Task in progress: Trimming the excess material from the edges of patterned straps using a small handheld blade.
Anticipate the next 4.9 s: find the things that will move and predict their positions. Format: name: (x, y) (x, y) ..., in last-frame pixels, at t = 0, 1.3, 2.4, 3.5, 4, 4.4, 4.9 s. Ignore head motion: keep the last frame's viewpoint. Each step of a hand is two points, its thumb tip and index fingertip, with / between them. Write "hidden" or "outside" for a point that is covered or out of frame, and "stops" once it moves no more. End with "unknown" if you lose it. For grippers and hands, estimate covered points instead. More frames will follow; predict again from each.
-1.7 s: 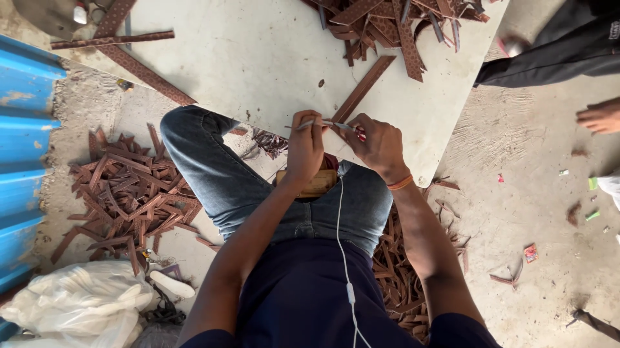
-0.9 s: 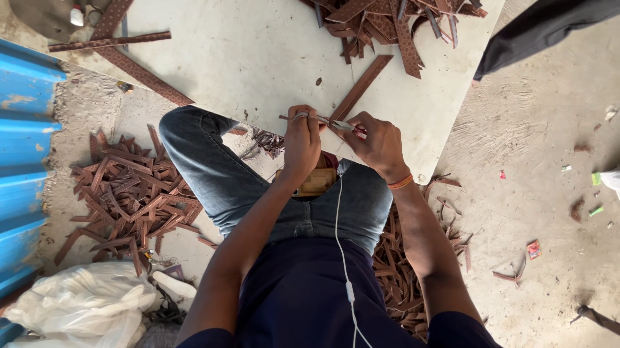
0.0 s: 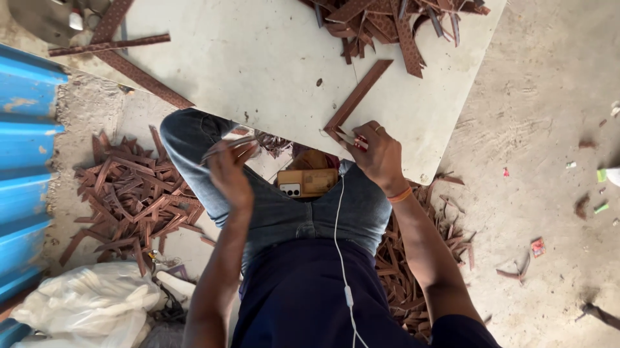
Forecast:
small red-handled snips: (353, 141) (394, 141) (447, 145) (397, 154) (372, 150) (376, 116) (355, 146)
brown V-shaped patterned strap: hidden hidden (343, 109) (376, 81) (322, 107) (333, 96) (338, 108)
left hand: (222, 145)/(230, 141) (409, 27)/(421, 1) (322, 145)/(332, 140) (322, 105)/(324, 102) (340, 142)/(336, 138) (335, 125)/(335, 117) (324, 142)/(332, 122)
right hand: (346, 141)/(355, 136) (388, 130)/(386, 130) (441, 135)/(427, 132) (388, 148)/(394, 134) (365, 147)/(374, 138) (372, 117)/(382, 106) (345, 146)/(346, 136)

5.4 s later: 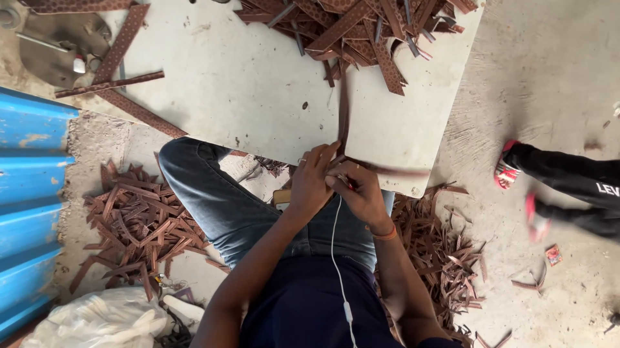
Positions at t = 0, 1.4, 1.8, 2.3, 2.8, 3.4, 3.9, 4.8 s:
small red-handled snips: (347, 181) (338, 152) (349, 153) (345, 155) (348, 152) (347, 153) (344, 151) (343, 150)
brown V-shaped patterned strap: (343, 131) (346, 120) (343, 119) (341, 119) (341, 118) (341, 120) (337, 117) (344, 124)
left hand: (339, 173)/(336, 142) (326, 136)/(327, 138) (325, 139)/(328, 139) (327, 143)/(330, 143) (325, 137)/(324, 142) (329, 139)/(326, 146) (328, 138)/(326, 143) (334, 160)/(330, 157)
right hand: (329, 178)/(330, 177) (346, 157)/(345, 148) (344, 151)/(350, 143) (339, 151)/(342, 147) stops

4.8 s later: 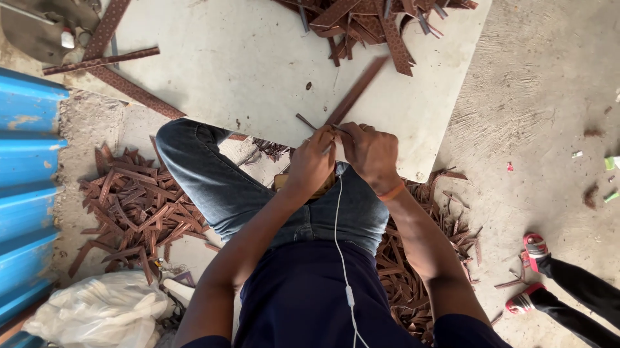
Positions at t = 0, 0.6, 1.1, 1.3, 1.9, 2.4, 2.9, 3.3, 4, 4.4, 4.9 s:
left hand: (334, 144)/(330, 141) (328, 129)/(328, 129) (319, 122)/(321, 125) (323, 124)/(324, 128) (320, 123)/(322, 125) (317, 120)/(321, 127) (319, 128)/(322, 129) (312, 125)/(315, 129) (310, 121)/(311, 126) (309, 124)/(310, 128) (303, 123)/(309, 129)

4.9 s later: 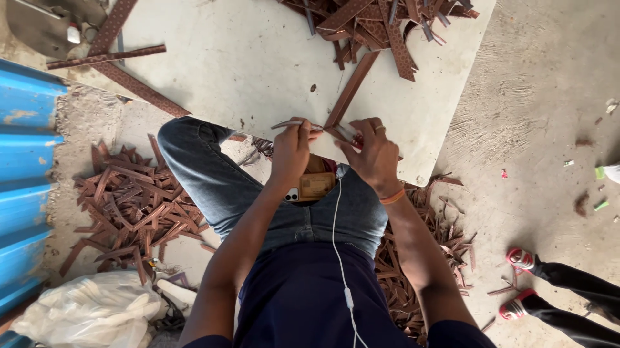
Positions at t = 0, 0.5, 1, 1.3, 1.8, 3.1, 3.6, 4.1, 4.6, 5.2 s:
small red-handled snips: (351, 136) (376, 137) (399, 138) (392, 139) (395, 136) (385, 123) (360, 135) (361, 137) (355, 136) (363, 137)
brown V-shaped patterned strap: (341, 106) (226, 152) hidden hidden hidden hidden hidden hidden hidden hidden
brown V-shaped patterned strap: hidden hidden hidden hidden outside (350, 97) (354, 98) stops
left hand: (309, 125)/(314, 131) (264, 150)/(279, 152) (344, 142)/(336, 151) outside outside (343, 131)/(340, 120) (341, 131)/(338, 122) (337, 123)/(336, 124) stops
right hand: (340, 137)/(354, 128) (269, 194)/(262, 169) (386, 132)/(387, 129) (388, 131)/(383, 134) (394, 130)/(386, 128) (375, 124)/(385, 108) (346, 131)/(352, 125) (354, 138)/(361, 127) (350, 135)/(354, 131) (359, 134)/(363, 127)

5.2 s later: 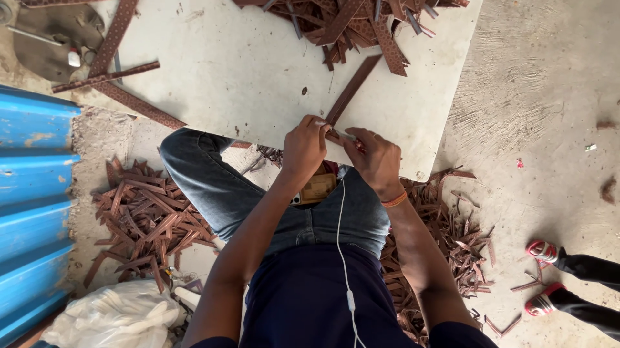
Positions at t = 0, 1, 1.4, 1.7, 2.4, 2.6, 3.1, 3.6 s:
left hand: (325, 128)/(324, 129) (324, 133)/(323, 133) (329, 143)/(327, 138) (324, 139)/(323, 136) (323, 136)/(320, 136) (322, 135)/(319, 134) (316, 130)/(313, 131) (315, 130)/(312, 131)

